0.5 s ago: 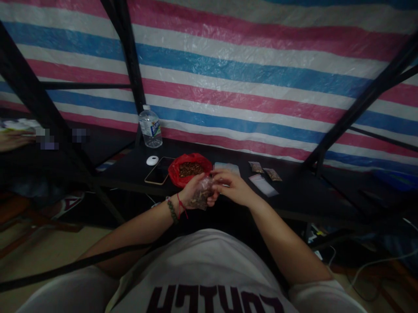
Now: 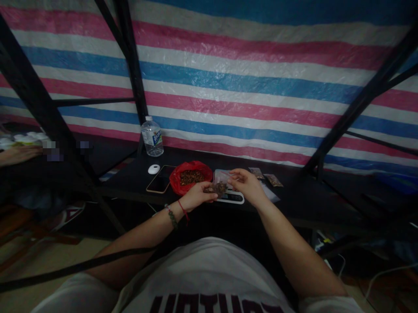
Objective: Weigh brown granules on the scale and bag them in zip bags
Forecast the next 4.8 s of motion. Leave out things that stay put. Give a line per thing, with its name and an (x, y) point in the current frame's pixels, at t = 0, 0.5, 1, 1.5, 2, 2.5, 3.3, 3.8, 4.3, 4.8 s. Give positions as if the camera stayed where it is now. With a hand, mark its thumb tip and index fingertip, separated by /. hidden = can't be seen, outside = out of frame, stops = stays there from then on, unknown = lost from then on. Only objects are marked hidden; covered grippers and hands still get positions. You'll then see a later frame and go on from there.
small clear zip bag filled with brown granules: (220, 184) (221, 185) (220, 191) (218, 189) (219, 192) (218, 195) (217, 197) (218, 191) (246, 163) (248, 166)
left hand: (220, 197)/(218, 191) (221, 197)/(218, 195) (220, 193)/(219, 189) (212, 182)/(210, 181) (213, 184)/(210, 185) (216, 188)/(213, 189) (216, 190)/(215, 192) (212, 184)/(210, 184) (198, 175)/(200, 172) (200, 175)/(194, 171)
right hand: (227, 181)/(227, 178) (228, 179)/(229, 181) (222, 187)/(223, 187) (223, 182)/(223, 183) (223, 184)/(223, 185) (219, 188)/(219, 189) (217, 190)/(218, 193) (222, 185)/(227, 185) (246, 166)/(249, 163) unknown

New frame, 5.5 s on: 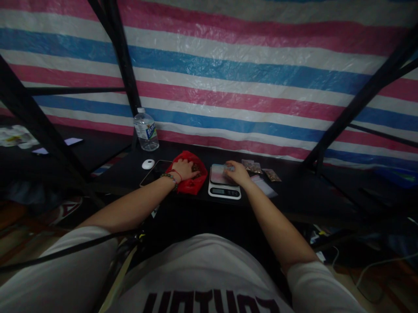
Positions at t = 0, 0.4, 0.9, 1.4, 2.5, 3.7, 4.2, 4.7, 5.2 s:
left hand: (199, 172)/(192, 166) (199, 169)/(196, 166) (198, 175)/(196, 173) (186, 161)/(192, 164) (191, 175)/(193, 169) (187, 167)/(191, 166) (188, 166)/(190, 165) stops
right hand: (226, 171)/(225, 163) (229, 172)/(228, 164) (225, 174)/(225, 163) (200, 170)/(196, 165) (193, 178)/(189, 172) (192, 173)/(190, 166) (191, 171)/(186, 165) (192, 173)/(190, 159) (191, 172)/(190, 165)

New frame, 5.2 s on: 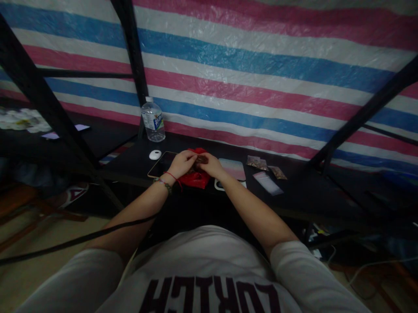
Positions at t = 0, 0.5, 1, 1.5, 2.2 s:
handful of brown granules: (202, 160) (217, 158) (232, 166) stops
left hand: (196, 156)/(199, 158) (196, 160)/(199, 160) (196, 167)/(198, 166) (197, 164)/(198, 163) (204, 165)/(206, 165)
right hand: (198, 165)/(197, 158) (213, 164)/(214, 156) (235, 167)/(239, 158) (258, 182)/(261, 180) (267, 174)/(266, 175)

